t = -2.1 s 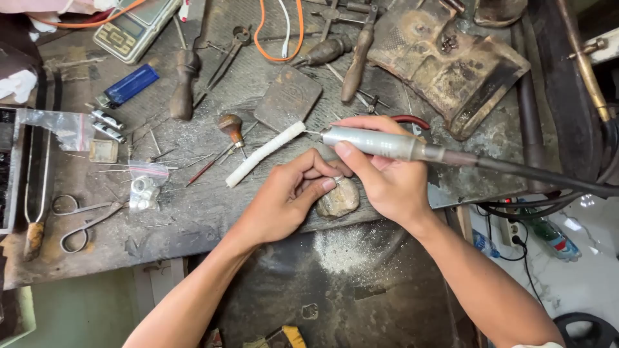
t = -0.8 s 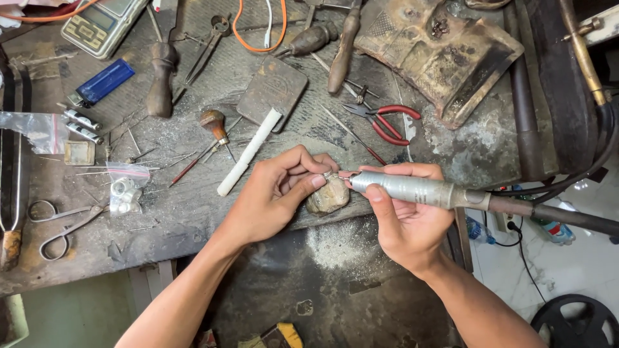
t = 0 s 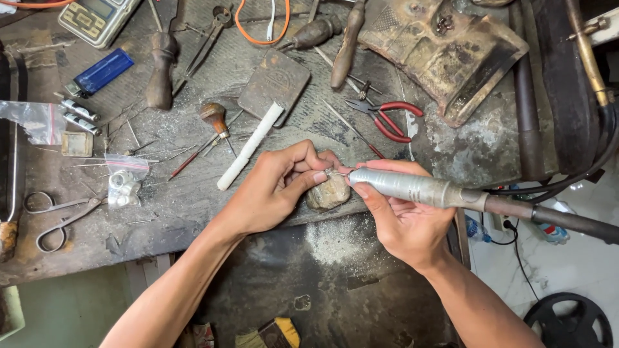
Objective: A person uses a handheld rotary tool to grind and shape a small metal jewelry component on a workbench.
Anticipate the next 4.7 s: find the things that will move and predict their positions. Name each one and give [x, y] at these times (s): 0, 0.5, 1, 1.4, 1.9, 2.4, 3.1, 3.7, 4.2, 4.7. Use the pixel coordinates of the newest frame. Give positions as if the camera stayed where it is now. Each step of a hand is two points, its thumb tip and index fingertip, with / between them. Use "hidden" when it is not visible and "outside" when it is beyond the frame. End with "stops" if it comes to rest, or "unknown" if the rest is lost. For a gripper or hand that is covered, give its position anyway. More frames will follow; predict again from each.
silver rotary tool handpiece: [408, 188] [411, 191] [410, 196] [407, 194] [401, 195] [404, 189] [408, 196] [408, 196] [407, 200] [407, 201]
right hand: [356, 189]/[369, 165] [366, 188]/[379, 168] [366, 192]/[379, 172] [363, 191]/[377, 171] [352, 190]/[363, 171] [352, 185]/[366, 169] [360, 192]/[373, 173] stops

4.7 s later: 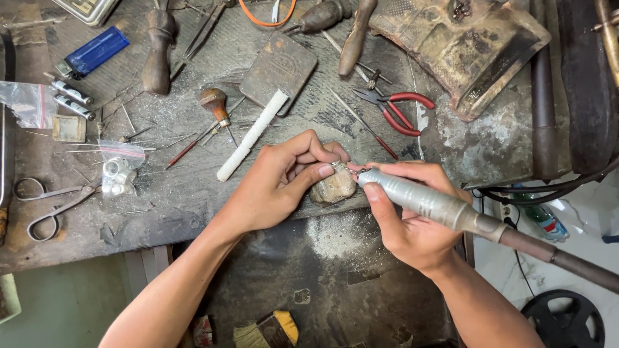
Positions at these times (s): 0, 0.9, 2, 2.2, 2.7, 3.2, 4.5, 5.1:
silver rotary tool handpiece: [417, 198] [415, 183] [417, 192] [415, 192] [415, 189] [416, 189] [415, 187] [418, 195]
right hand: [369, 186]/[385, 171] [362, 175]/[376, 164] [368, 182]/[382, 167] [362, 181]/[379, 166] [359, 178]/[374, 165] [360, 178]/[373, 163] [358, 179]/[372, 163] [365, 182]/[379, 167]

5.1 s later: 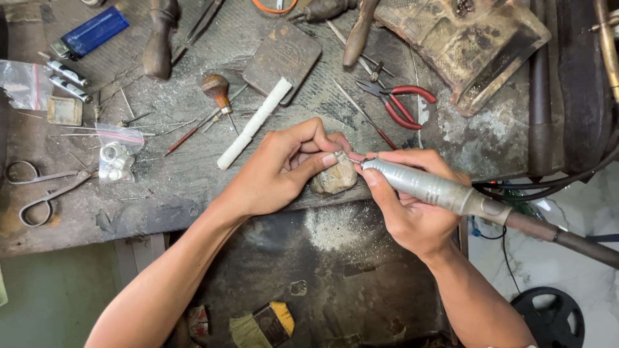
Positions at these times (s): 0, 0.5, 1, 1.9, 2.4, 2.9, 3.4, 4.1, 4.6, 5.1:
silver rotary tool handpiece: [421, 186] [418, 188] [416, 185] [420, 185] [422, 185] [435, 187] [423, 186] [424, 190] [428, 191] [432, 189]
small silver ring: [339, 155] [340, 156] [341, 157] [339, 155] [339, 154] [338, 152] [338, 151] [339, 151] [335, 146] [330, 137]
left hand: [334, 155]/[321, 158] [336, 156]/[323, 161] [335, 157]/[325, 160] [334, 155]/[321, 160] [334, 154]/[327, 160] [333, 154]/[331, 155] [333, 154]/[329, 147] [333, 154]/[327, 149] [331, 148]/[344, 141] [327, 145]/[337, 125]
right hand: [368, 172]/[382, 158] [362, 173]/[380, 160] [358, 173]/[374, 154] [365, 170]/[382, 156] [367, 172]/[383, 156] [385, 174]/[394, 157] [374, 177]/[386, 159] [374, 182]/[382, 167] [381, 180]/[389, 158] [385, 175]/[394, 158]

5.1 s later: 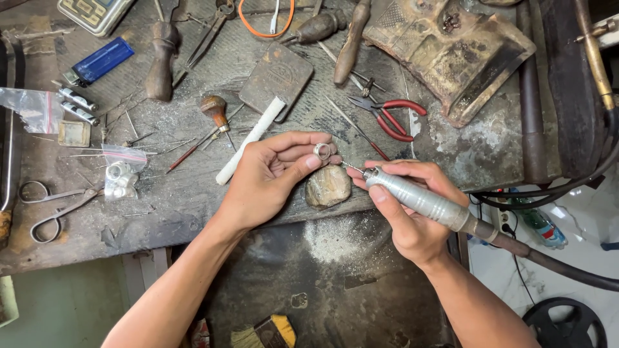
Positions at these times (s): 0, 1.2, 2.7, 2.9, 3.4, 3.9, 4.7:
silver rotary tool handpiece: [421, 200] [449, 173] [416, 188] [416, 188] [415, 185] [411, 185] [408, 189]
small silver ring: [322, 152] [325, 152] [330, 167] stops
left hand: [320, 159]/[330, 140] [320, 157]/[330, 141] [323, 169]/[332, 165] [326, 171]/[330, 164] [327, 171]/[328, 169] [326, 171]/[318, 175] [327, 171]/[316, 177]
right hand: [375, 187]/[383, 171] [418, 171]/[441, 156] [374, 187]/[396, 169] [375, 183]/[398, 170] [377, 180]/[397, 167] [371, 183]/[393, 167] [358, 188]/[375, 167]

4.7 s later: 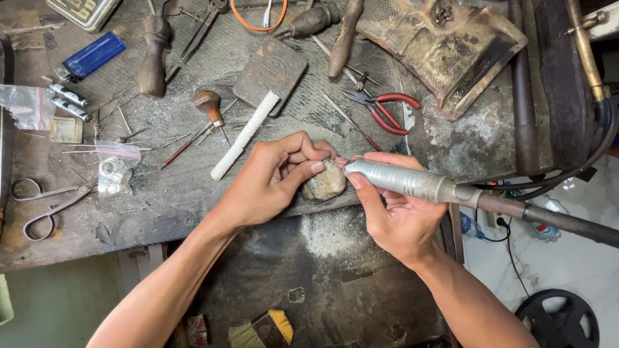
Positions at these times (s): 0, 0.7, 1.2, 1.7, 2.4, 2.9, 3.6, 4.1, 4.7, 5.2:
silver rotary tool handpiece: [401, 181] [405, 183] [407, 183] [407, 183] [406, 183] [405, 183] [403, 179] [403, 178] [404, 178] [416, 177]
left hand: [321, 164]/[310, 170] [319, 161]/[318, 166] [317, 163]/[319, 166] [315, 161]/[320, 163] [319, 165]/[313, 168] [321, 165]/[313, 169] [319, 165]/[310, 169] [320, 164]/[311, 169] [320, 165]/[309, 170] [320, 163]/[315, 167]
right hand: [353, 180]/[369, 159] [360, 179]/[376, 161] [362, 180]/[378, 162] [362, 181]/[378, 161] [363, 180]/[379, 161] [361, 180]/[377, 162] [356, 179]/[369, 159] [354, 179]/[368, 158] [353, 179]/[366, 158] [366, 173]/[378, 154]

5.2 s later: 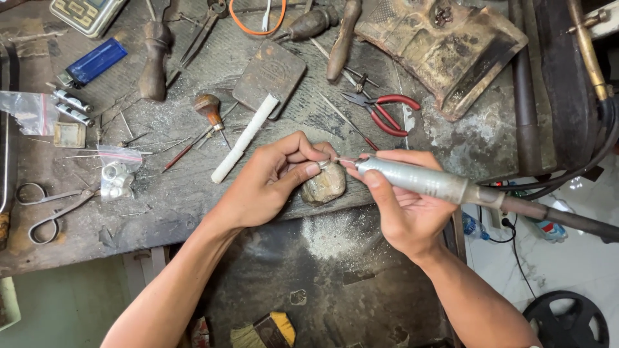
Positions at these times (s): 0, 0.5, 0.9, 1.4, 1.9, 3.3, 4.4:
silver rotary tool handpiece: [415, 179] [404, 138] [345, 116] [437, 159] [414, 180] [405, 180] [404, 188]
right hand: [365, 175]/[377, 156] [368, 142]/[368, 113] [305, 124]/[305, 96] [402, 158]/[422, 129] [374, 178]/[387, 163] [357, 179]/[369, 161] [355, 182]/[369, 162]

